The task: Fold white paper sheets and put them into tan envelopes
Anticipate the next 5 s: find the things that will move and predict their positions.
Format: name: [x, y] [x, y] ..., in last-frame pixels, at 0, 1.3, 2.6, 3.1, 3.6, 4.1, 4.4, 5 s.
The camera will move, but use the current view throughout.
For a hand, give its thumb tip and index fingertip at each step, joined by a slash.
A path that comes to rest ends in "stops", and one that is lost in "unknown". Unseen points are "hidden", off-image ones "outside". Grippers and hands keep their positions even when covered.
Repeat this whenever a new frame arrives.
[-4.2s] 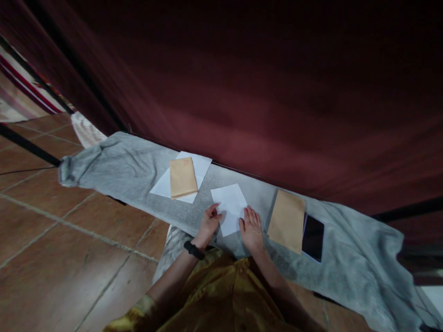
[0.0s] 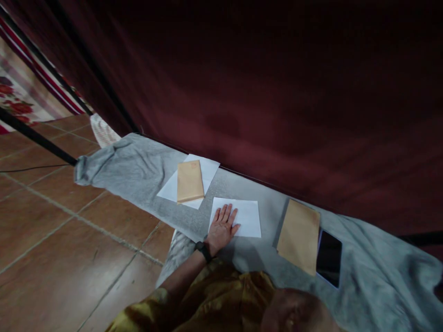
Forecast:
folded white paper sheet: [235, 218] [235, 217] [245, 207] [235, 224] [236, 218] [237, 211] [236, 213] [235, 214]
left hand: [238, 226]/[237, 211] [219, 216]/[215, 202] [218, 226]/[214, 209] [238, 230]/[242, 219] [225, 217]/[232, 216] [221, 221]/[223, 224] [220, 219]/[222, 219] [219, 219]/[220, 212]
right hand: [261, 329]/[246, 322] [251, 214]/[261, 205] [261, 212]/[256, 207] [250, 250]/[240, 237] [253, 240]/[243, 234] [252, 218]/[257, 205] [250, 218]/[254, 206] [249, 220]/[251, 207]

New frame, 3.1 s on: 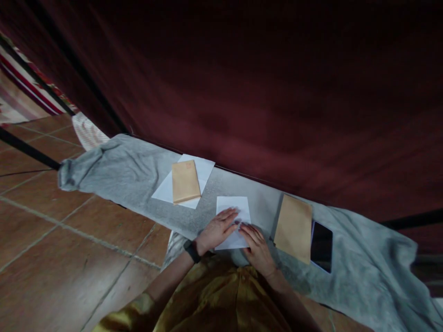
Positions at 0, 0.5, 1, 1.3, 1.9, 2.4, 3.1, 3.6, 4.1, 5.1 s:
folded white paper sheet: [233, 221] [233, 215] [233, 209] [233, 211] [232, 212] [232, 212] [232, 211] [232, 212] [233, 211] [230, 202]
left hand: [236, 227]/[239, 216] [222, 215]/[229, 214] [219, 220]/[220, 223] [217, 218]/[219, 217] [217, 218]/[216, 211] [217, 217]/[219, 212] [236, 221]/[234, 208] [234, 219]/[229, 205] [236, 218]/[233, 205] [230, 220]/[226, 205]
right hand: [248, 246]/[238, 234] [251, 236]/[241, 230] [249, 214]/[253, 202] [247, 215]/[250, 203] [246, 216]/[247, 204] [237, 222]/[238, 209] [240, 219]/[239, 207] [240, 213]/[242, 201] [243, 213]/[246, 201] [244, 198]/[242, 199]

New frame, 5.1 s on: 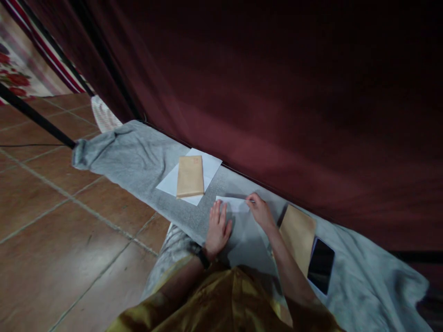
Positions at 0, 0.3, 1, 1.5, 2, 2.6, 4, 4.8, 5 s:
folded white paper sheet: [233, 205] [232, 215] [233, 217] [234, 220] [234, 219] [232, 219] [233, 219] stops
left hand: [230, 223]/[228, 207] [233, 239]/[241, 225] [235, 224]/[237, 209] [234, 222]/[230, 206] [234, 224]/[227, 206] [251, 228]/[251, 214] [222, 222]/[221, 207] [222, 210]/[223, 210] [225, 210]/[223, 213]
right hand: [248, 202]/[245, 203] [247, 224]/[242, 223] [238, 220]/[237, 209] [241, 221]/[245, 208] [237, 229]/[243, 215] [243, 238]/[246, 223] [237, 244]/[240, 228] [233, 244]/[234, 228] [232, 241]/[236, 224]

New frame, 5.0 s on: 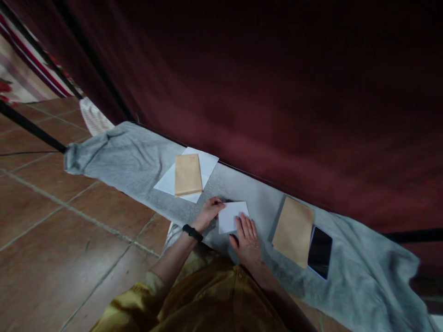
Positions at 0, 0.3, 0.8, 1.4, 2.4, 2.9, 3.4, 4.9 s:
folded white paper sheet: [233, 217] [240, 204] [226, 216] stops
left hand: [224, 205]/[223, 208] [216, 194]/[220, 196] [213, 208]/[213, 192] [225, 219]/[228, 206] [227, 230]/[229, 215] [226, 231]/[228, 216] [223, 229]/[225, 213] [228, 226]/[222, 207]
right hand: [233, 235]/[236, 218] [241, 212]/[235, 208] [246, 218]/[249, 209] [230, 221]/[232, 208] [230, 227]/[233, 212] [241, 237]/[241, 221] [224, 228]/[230, 213] [235, 223]/[243, 208]

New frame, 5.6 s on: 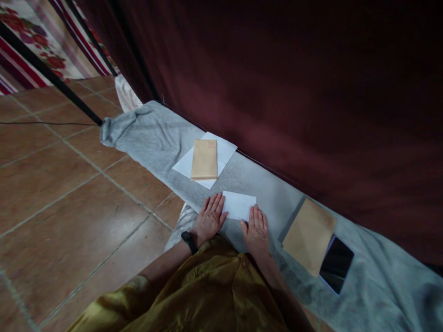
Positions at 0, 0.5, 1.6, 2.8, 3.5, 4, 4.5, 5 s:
left hand: [226, 213]/[226, 197] [240, 217]/[240, 202] [232, 211]/[232, 196] [240, 219]/[241, 204] [229, 221]/[228, 203] [240, 241]/[244, 221] [240, 244]/[242, 221] [232, 223]/[231, 206]
right hand: [243, 223]/[252, 208] [244, 222]/[252, 208] [248, 197]/[245, 194] [246, 212]/[255, 200] [243, 228]/[252, 212] [242, 234]/[245, 217] [239, 240]/[247, 221] [242, 238]/[249, 220]

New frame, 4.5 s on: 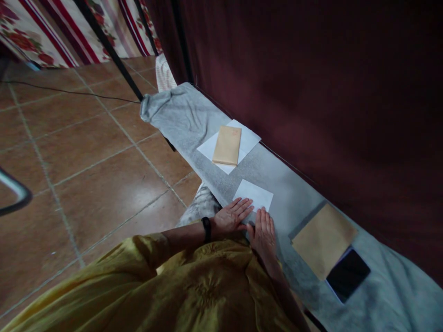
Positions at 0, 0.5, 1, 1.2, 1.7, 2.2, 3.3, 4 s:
left hand: [249, 231]/[254, 210] [244, 209]/[246, 194] [250, 199]/[251, 185] [247, 197]/[245, 182] [245, 196]/[245, 179] [249, 209]/[249, 191] [250, 223]/[254, 207] [252, 218]/[254, 196]
right hand: [248, 226]/[259, 211] [252, 225]/[261, 211] [255, 201]/[265, 191] [258, 203]/[270, 193] [250, 202]/[258, 191] [251, 204]/[260, 193] [248, 213]/[253, 198] [247, 219]/[247, 206]

